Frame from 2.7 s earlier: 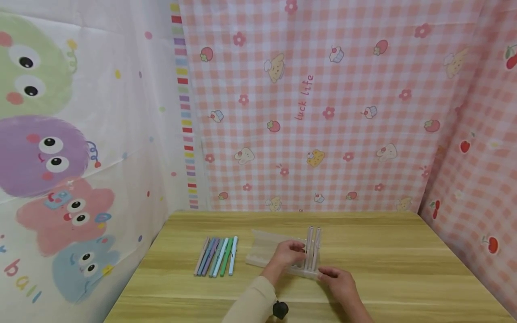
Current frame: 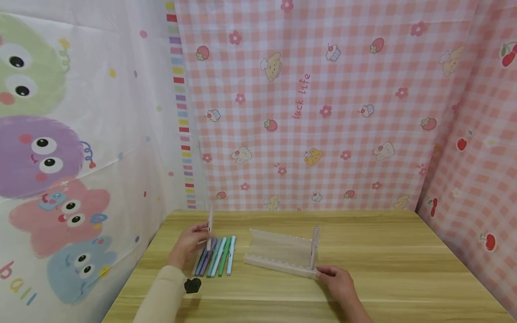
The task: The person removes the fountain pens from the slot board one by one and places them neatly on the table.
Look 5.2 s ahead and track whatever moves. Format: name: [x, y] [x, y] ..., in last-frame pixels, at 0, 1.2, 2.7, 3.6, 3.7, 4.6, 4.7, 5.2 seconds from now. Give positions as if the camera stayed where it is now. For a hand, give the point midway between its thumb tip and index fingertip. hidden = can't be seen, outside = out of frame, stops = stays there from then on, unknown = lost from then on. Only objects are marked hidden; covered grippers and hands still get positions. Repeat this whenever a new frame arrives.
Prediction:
pale pink fountain pen: [210, 230] [188, 248] [194, 256] stops
left hand: [212, 226] [191, 244] [192, 247] [204, 237] [207, 236] [232, 234] [236, 234] [253, 235]

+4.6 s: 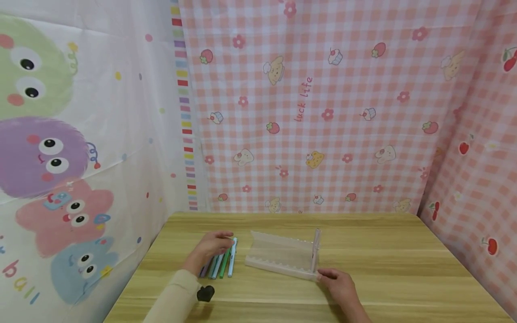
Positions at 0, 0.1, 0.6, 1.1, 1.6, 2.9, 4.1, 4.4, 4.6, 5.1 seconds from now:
pale lilac fountain pen: [315, 250] [315, 250] [315, 250] [315, 250] [315, 250] [316, 250] [316, 245] [308, 243] [303, 241] [284, 236]
left hand: [233, 235] [237, 236] [254, 237] [274, 242] [292, 247] [311, 253] [312, 248] [306, 244] [301, 242] [284, 232]

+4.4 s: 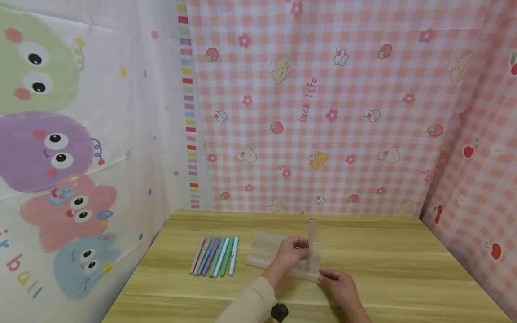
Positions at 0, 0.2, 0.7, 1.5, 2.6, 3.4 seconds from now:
pale lilac fountain pen: [309, 243] [305, 241] [286, 236] [260, 231] [205, 233] [186, 244]
left hand: [308, 244] [303, 243] [285, 232] [259, 228] [206, 230] [181, 238]

